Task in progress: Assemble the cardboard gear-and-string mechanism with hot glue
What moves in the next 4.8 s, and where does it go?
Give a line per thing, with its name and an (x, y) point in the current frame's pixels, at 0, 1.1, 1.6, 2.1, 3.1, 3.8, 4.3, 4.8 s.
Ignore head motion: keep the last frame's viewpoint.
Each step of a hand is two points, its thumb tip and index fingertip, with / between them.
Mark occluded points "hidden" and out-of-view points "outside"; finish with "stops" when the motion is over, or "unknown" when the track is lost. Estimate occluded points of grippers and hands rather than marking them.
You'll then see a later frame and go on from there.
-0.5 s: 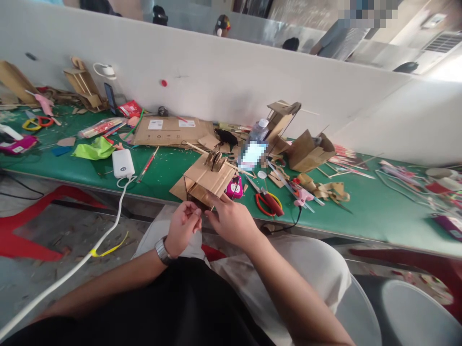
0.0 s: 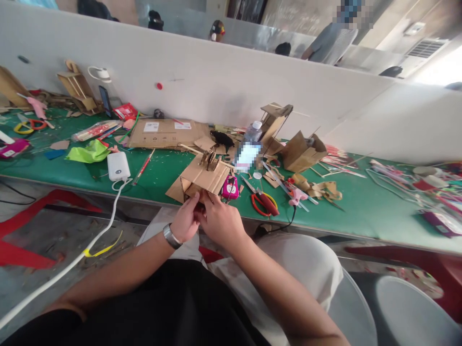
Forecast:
right hand: (197, 212)/(202, 194) (203, 206)/(207, 199) (203, 204)/(205, 199) (203, 205)/(205, 198) (203, 201)/(204, 198) stops

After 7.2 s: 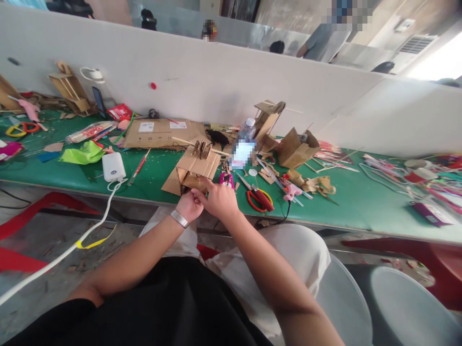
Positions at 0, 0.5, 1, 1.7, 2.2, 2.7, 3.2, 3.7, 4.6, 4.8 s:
black string: hidden hidden (181, 182) (180, 181) (180, 181) (181, 182) (182, 186) (194, 204) (197, 207) (182, 187)

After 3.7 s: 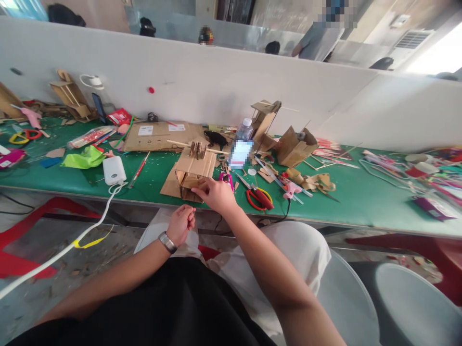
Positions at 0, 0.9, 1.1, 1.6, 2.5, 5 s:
cardboard pulley tower with skewer axle: (193, 168) (194, 169) (194, 168) (195, 160) (202, 163) (201, 159)
black string: (193, 205) (197, 207) (181, 188) (188, 171) (206, 131) (203, 146)
left hand: (193, 204)/(195, 205) (200, 212)/(201, 212) (195, 207)/(196, 220) (190, 146)/(193, 140) (202, 157)/(198, 144) (197, 142)/(198, 145)
right hand: (192, 188)/(201, 182) (192, 188)/(202, 182) (193, 190)/(200, 184) (215, 129)/(207, 132) (211, 128)/(211, 137) (213, 148)/(209, 148)

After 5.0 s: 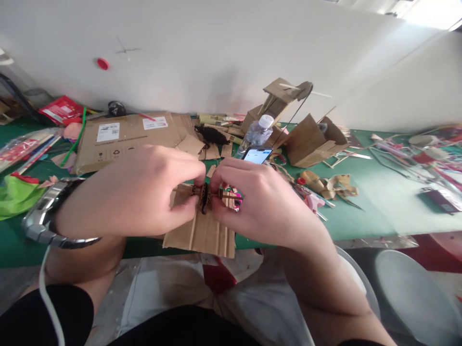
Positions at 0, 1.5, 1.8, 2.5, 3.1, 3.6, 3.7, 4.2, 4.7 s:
right hand: (221, 197)/(216, 198) (214, 196)/(213, 199) (214, 196)/(213, 203) (220, 193)/(209, 184) (229, 163)/(213, 165) (206, 191)/(198, 190) (205, 187)/(200, 186) (207, 184)/(201, 186) (210, 186)/(200, 185)

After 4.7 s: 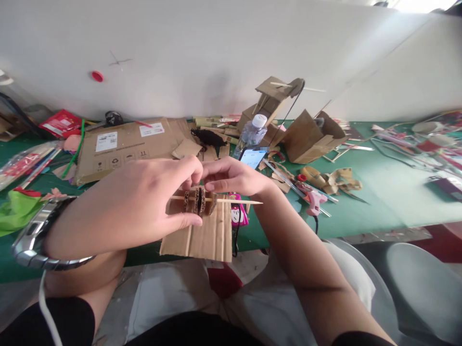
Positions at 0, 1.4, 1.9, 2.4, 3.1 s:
left hand: (195, 214)/(192, 187) (200, 215)/(188, 193) (200, 215)/(190, 192) (201, 215)/(190, 192) (207, 215)/(191, 190)

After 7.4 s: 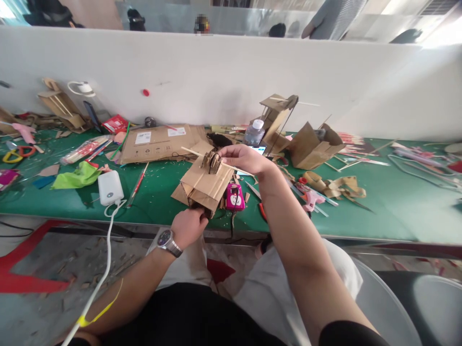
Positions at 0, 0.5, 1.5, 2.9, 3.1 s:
black string: (212, 162) (197, 222) (211, 167) (199, 220) (196, 222)
left hand: (203, 217)/(202, 220) (191, 236)/(189, 243) (193, 236)/(193, 242) (194, 238)/(193, 247) (195, 241)/(195, 241)
right hand: (219, 162)/(216, 161) (219, 161)/(217, 165) (213, 140)/(213, 151) (215, 147)/(216, 153) (214, 143)/(214, 150)

